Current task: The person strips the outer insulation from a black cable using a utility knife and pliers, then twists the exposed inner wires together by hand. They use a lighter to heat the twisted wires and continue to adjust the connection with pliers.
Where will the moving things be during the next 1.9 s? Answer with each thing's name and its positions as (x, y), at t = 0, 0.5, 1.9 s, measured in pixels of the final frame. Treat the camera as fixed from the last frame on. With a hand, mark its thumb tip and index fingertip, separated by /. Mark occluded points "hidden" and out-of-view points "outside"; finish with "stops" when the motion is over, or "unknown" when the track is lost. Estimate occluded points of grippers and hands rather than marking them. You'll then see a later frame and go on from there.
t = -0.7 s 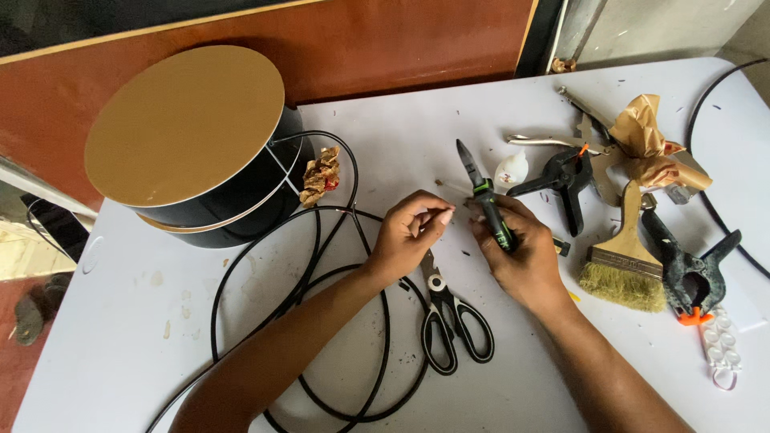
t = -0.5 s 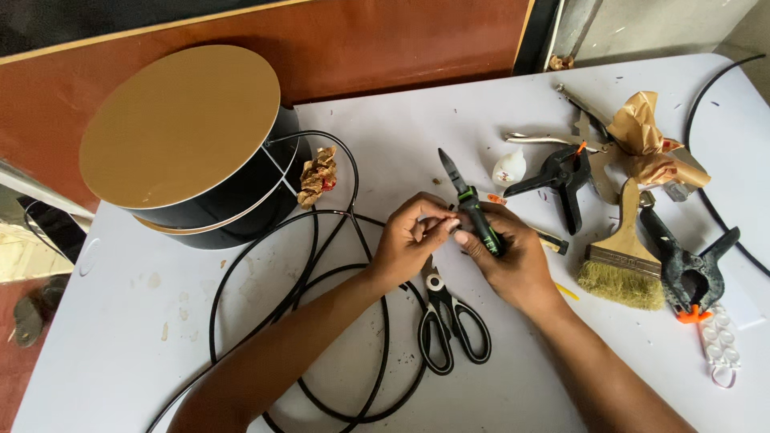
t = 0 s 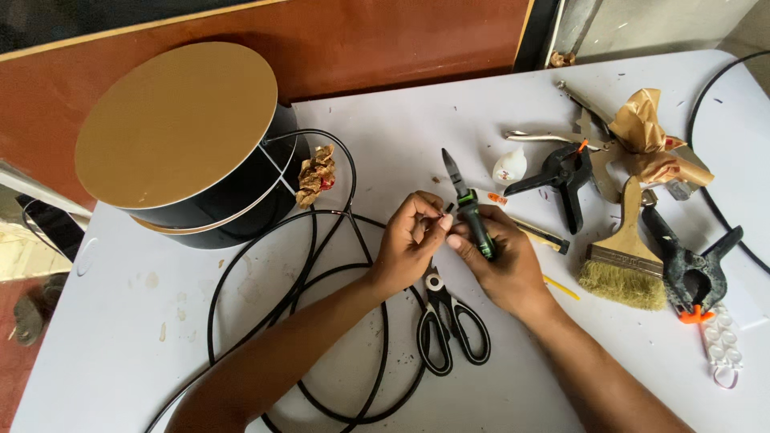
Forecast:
left hand: (445, 216)/(434, 218) (439, 215)/(445, 222) (453, 217)/(446, 237)
right hand: (448, 238)/(457, 235) (451, 237)/(453, 234) (465, 227)/(468, 222)

